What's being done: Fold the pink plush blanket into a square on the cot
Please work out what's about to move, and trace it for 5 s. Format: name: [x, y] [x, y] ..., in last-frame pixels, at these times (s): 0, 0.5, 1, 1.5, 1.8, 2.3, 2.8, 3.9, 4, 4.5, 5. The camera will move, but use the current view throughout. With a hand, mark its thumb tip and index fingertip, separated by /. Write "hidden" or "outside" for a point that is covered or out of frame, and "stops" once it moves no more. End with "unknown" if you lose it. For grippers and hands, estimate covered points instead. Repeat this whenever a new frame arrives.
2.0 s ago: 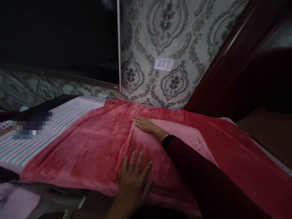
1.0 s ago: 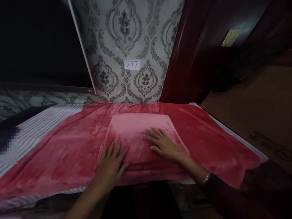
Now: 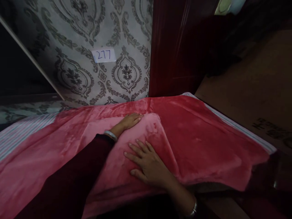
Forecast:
left hand: [140, 119]/[142, 116] [155, 128]/[158, 123] [156, 118]/[156, 114] [153, 113]/[153, 111] [131, 124]/[131, 115] [100, 158]/[101, 143] [116, 182]/[119, 160] [141, 188]/[139, 168] [141, 188]/[139, 169] [141, 189]/[138, 170] [125, 197]/[121, 179]
right hand: [130, 174]/[124, 154] [143, 161]/[139, 147] [145, 165]/[142, 146] [146, 162]/[143, 146] [148, 161]/[144, 145] [149, 156]/[145, 142] [144, 156]/[139, 145] [126, 138]/[122, 128] [129, 129]/[127, 121] [132, 124]/[131, 118] [104, 156]/[99, 145]

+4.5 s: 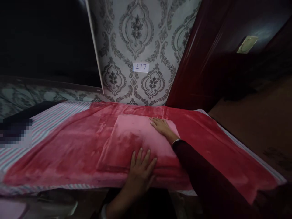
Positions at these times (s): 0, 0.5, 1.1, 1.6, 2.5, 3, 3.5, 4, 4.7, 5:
left hand: [156, 174]/[157, 158] [144, 176]/[143, 160] [144, 178]/[143, 161] [130, 169]/[130, 155] [129, 167]/[126, 151] [125, 164]/[126, 150] [143, 168]/[148, 154] [170, 151]/[172, 144] [172, 124]/[171, 122] [173, 123]/[171, 120]
right hand: [152, 123]/[150, 119] [129, 141]/[125, 132] [130, 121]/[130, 118] [122, 135]/[120, 127] [117, 119]/[117, 114] [164, 145]/[161, 135] [166, 156]/[165, 145] [166, 155]/[165, 144] [164, 159]/[163, 145] [166, 159]/[163, 145]

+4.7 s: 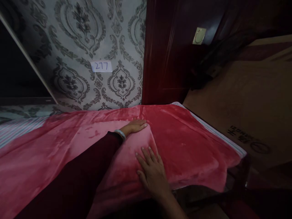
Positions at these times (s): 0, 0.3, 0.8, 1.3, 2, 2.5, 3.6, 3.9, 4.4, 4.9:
left hand: [147, 125]/[147, 122] [146, 124]/[146, 120] [130, 148]/[135, 140] [126, 130]/[129, 125] [118, 144]/[126, 139] [107, 132]/[112, 127] [92, 158]/[100, 145] [81, 167]/[89, 151] [62, 194]/[77, 173] [51, 195]/[69, 176]
right hand: [139, 169]/[135, 153] [140, 168]/[135, 153] [120, 170]/[115, 160] unknown

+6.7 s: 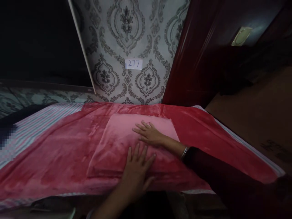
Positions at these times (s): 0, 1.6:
left hand: [150, 173]/[156, 153] [131, 170]/[131, 153]

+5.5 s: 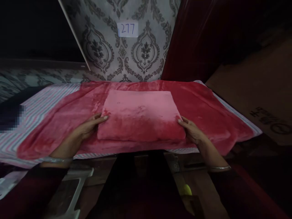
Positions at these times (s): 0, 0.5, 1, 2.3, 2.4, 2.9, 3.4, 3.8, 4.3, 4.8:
left hand: [110, 118]/[109, 115] [110, 121]/[106, 120] [104, 113]/[99, 107] [122, 92]/[121, 91] [129, 99]/[128, 97] [143, 141]/[147, 126] [145, 141]/[147, 126] [132, 138]/[131, 127] [130, 137]/[130, 126] [130, 132]/[133, 122]
right hand: [176, 121]/[172, 117] [178, 124]/[174, 122] [181, 120]/[182, 113] [158, 98]/[159, 93] [151, 101]/[149, 95] [139, 101]/[137, 96] [138, 98]/[136, 93] [117, 115]/[111, 109] [118, 99]/[117, 94] [151, 124]/[147, 114]

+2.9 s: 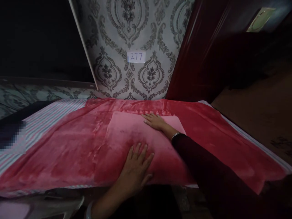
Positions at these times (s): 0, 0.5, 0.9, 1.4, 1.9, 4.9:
left hand: [148, 173]/[154, 153] [150, 174]/[154, 154] [135, 168]/[135, 154] [133, 167]/[134, 153] [133, 161]/[137, 148] outside
right hand: [144, 121]/[142, 116] [143, 118]/[141, 112] [120, 138]/[115, 129] [123, 118]/[122, 113] [158, 151]/[154, 139] [161, 151]/[156, 140]

